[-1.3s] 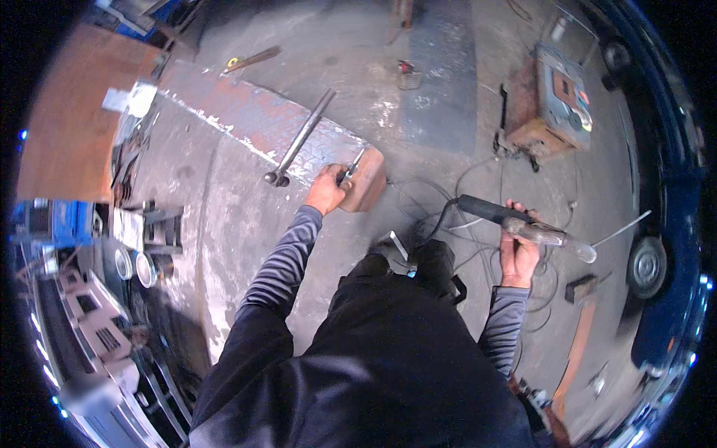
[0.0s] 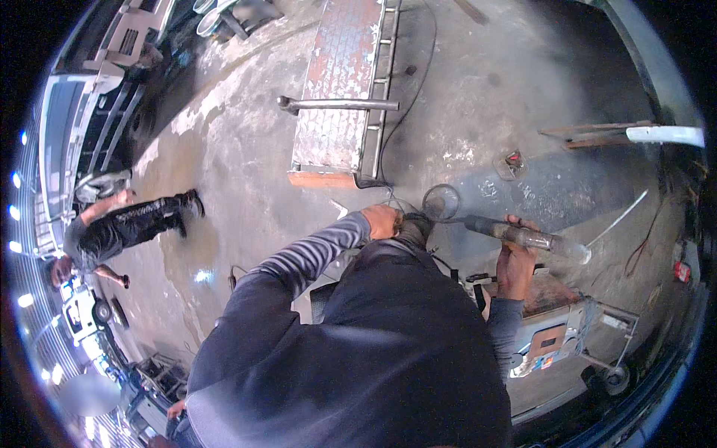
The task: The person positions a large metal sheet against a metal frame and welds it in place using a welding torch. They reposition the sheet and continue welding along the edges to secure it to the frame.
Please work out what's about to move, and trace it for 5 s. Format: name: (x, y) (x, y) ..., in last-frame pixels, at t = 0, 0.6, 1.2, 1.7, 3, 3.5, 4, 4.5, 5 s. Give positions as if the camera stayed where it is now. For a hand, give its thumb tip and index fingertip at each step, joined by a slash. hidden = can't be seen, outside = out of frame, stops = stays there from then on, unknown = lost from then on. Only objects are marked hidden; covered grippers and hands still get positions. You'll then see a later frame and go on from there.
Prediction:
welding electrode holder with rod: (524, 236) (530, 182) (545, 163) (524, 168) (516, 95) (464, 69) (375, 65) (345, 56) (340, 68)
left hand: (395, 235)/(397, 223) (411, 241)/(402, 232) (459, 281)/(454, 278) (474, 287)/(466, 285) (518, 273)/(509, 272) (443, 236)/(445, 227) (320, 221)/(317, 216) (283, 174)/(297, 171) (298, 158)/(314, 165)
right hand: (507, 238)/(523, 223) (518, 190)/(521, 167) (541, 183)/(532, 158) (525, 184)/(520, 173) (523, 105)/(505, 92) (481, 87)/(460, 69) (400, 74)/(382, 65) (356, 67)/(348, 54) (349, 79)/(350, 61)

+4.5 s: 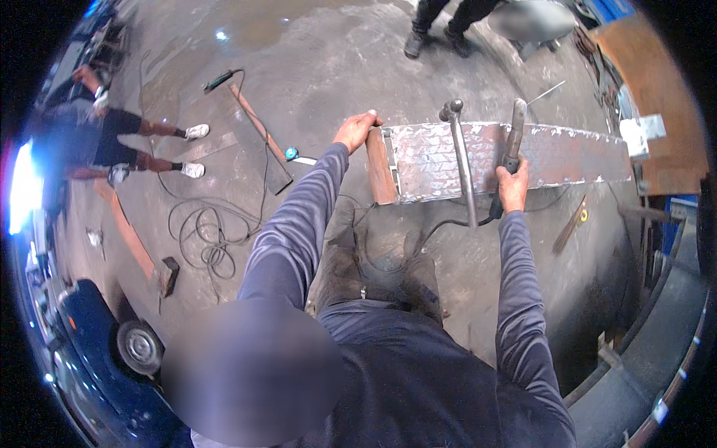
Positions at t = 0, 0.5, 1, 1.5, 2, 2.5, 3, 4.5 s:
welding electrode holder with rod: (511, 155) (496, 150) (498, 150) (502, 151) (501, 153) (502, 145) (518, 200) (449, 287)
left hand: (372, 112)/(376, 123) (393, 124)/(387, 139) (393, 125)/(387, 139) (399, 127)/(393, 138) (400, 126)/(395, 138) (332, 168)/(329, 168) (341, 322)/(342, 327) (368, 290)/(362, 278)
right hand: (501, 168)/(513, 157) (488, 162)/(504, 158) (487, 164)/(503, 160) (489, 164)/(504, 159) (489, 162)/(504, 157) (490, 152)/(504, 144) (507, 209)/(514, 201) (456, 303)/(458, 280)

